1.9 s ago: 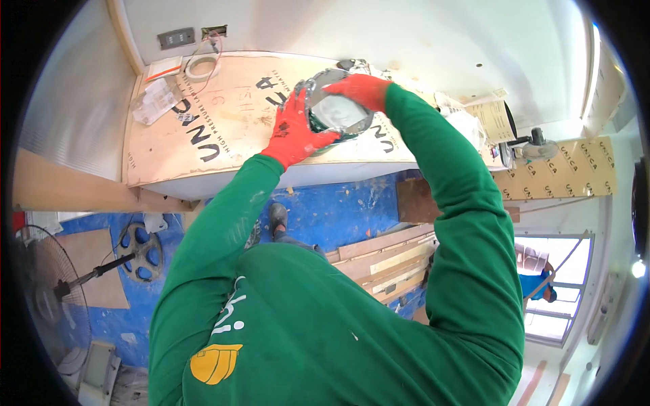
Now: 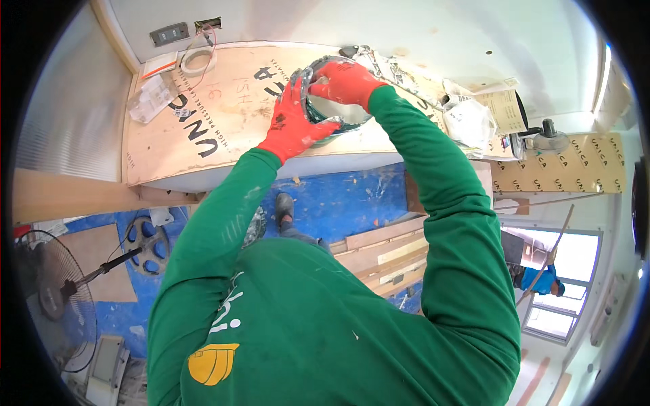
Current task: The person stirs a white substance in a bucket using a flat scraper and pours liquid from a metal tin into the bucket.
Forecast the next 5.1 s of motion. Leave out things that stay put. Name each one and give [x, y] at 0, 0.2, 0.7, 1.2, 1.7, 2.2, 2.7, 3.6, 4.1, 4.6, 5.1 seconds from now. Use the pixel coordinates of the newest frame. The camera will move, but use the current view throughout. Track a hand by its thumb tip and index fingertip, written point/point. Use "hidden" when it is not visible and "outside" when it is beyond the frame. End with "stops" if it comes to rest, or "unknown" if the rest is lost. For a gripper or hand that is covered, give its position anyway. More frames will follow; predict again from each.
flat metal scraper: [323, 89] [320, 98] [333, 84] [336, 99] [359, 86] [370, 78] [330, 90] [366, 79] [331, 83] [340, 101] [323, 80]
right hand: [311, 91]/[319, 79] [314, 110]/[316, 99] [333, 93]/[332, 79] [323, 89]/[329, 79] [375, 78]/[362, 59] [388, 48]/[389, 55] [316, 87]/[324, 77] [373, 43]/[377, 53] [315, 75]/[329, 67] [325, 90]/[336, 86] [309, 79]/[321, 70]

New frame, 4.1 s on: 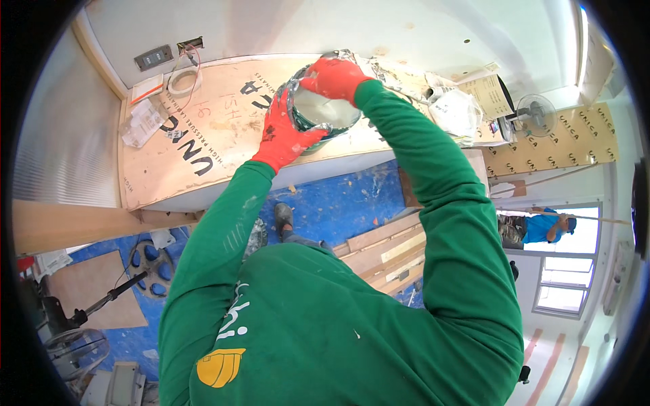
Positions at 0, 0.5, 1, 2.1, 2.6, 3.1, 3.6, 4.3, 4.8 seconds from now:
flat metal scraper: [317, 90] [328, 107] [309, 88] [313, 89] [324, 106] [345, 88] [325, 85] [328, 102] [320, 80]
right hand: [301, 85]/[314, 75] [312, 98]/[322, 92] [295, 88]/[306, 78] [301, 90]/[309, 79] [313, 96]/[311, 90] [348, 56]/[363, 60] [316, 79]/[327, 66] [330, 86]/[317, 77] [322, 76]/[333, 63]

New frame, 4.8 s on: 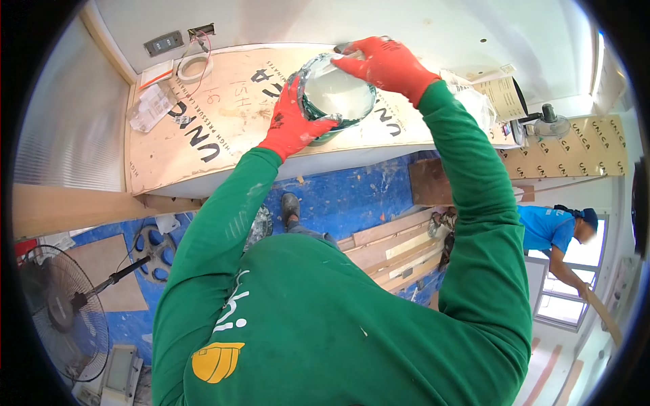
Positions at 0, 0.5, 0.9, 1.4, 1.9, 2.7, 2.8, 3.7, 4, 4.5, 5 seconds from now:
flat metal scraper: [335, 70] [325, 98] [341, 92] [339, 93] [359, 82] [344, 96] [347, 97] [338, 74] [325, 84] [342, 95] [348, 78]
right hand: [337, 66]/[349, 54] [306, 94]/[315, 82] [341, 75]/[349, 63] [325, 81]/[331, 75] [364, 49]/[369, 57] [327, 83]/[334, 74] [337, 85]/[334, 76] [331, 64]/[347, 52] [314, 78]/[325, 69] [337, 86]/[344, 74] [351, 60]/[364, 48]

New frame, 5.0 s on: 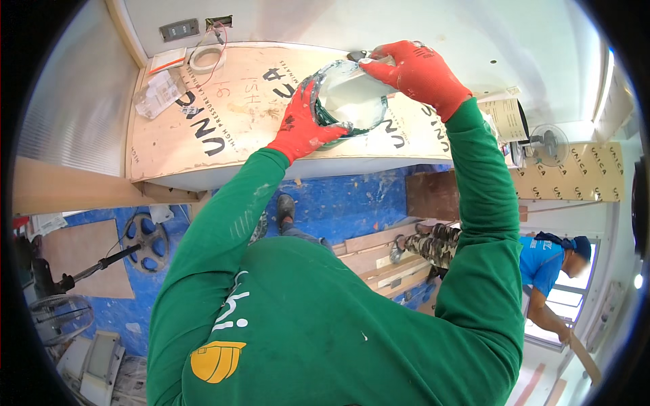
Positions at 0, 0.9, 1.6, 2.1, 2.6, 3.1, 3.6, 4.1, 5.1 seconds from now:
flat metal scraper: [361, 87] [351, 104] [348, 81] [351, 104] [371, 86] [346, 78] [342, 106] [340, 85] [365, 87]
right hand: [367, 69]/[379, 59] [351, 85]/[349, 85] [347, 80]/[354, 66] [338, 89]/[344, 83] [376, 56]/[389, 58] [344, 75]/[357, 65] [330, 97]/[340, 87] [336, 84]/[345, 72] [365, 67]/[374, 55]

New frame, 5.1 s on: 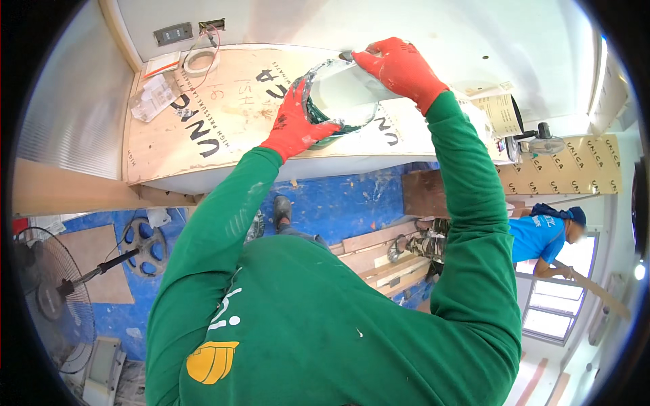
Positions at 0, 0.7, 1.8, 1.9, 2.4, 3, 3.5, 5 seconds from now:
flat metal scraper: [357, 85] [327, 89] [335, 79] [325, 82] [345, 107] [372, 81] [333, 84] [345, 97]
right hand: [357, 65]/[366, 54] [317, 83]/[326, 75] [340, 78]/[346, 69] [324, 84]/[332, 76] [341, 85]/[349, 88] [389, 63]/[401, 52] [327, 89]/[337, 81] [334, 79]/[343, 68]

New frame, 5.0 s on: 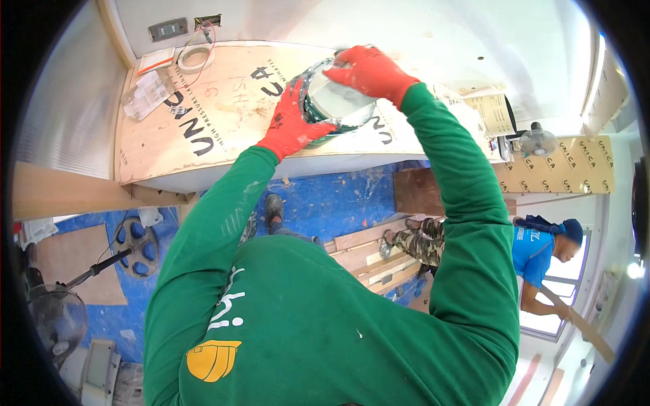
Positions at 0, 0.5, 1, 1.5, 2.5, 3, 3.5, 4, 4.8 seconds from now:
flat metal scraper: [340, 96] [331, 90] [336, 73] [342, 102] [370, 80] [338, 100] [359, 83] [359, 79] [348, 93]
left hand: [334, 127]/[306, 78] [333, 127]/[301, 79] [333, 126]/[304, 78] [331, 127]/[301, 79] [241, 157]/[218, 126] [199, 200]/[183, 178] [188, 206]/[183, 188] [189, 197]/[181, 178] [186, 197]/[180, 179]
right hand: [329, 78]/[338, 67] [320, 86]/[334, 80] [339, 74]/[344, 62] [327, 84]/[336, 73] [387, 55]/[399, 53] [324, 86]/[335, 78] [374, 49]/[383, 46] [367, 56]/[380, 48] [350, 62]/[359, 61]

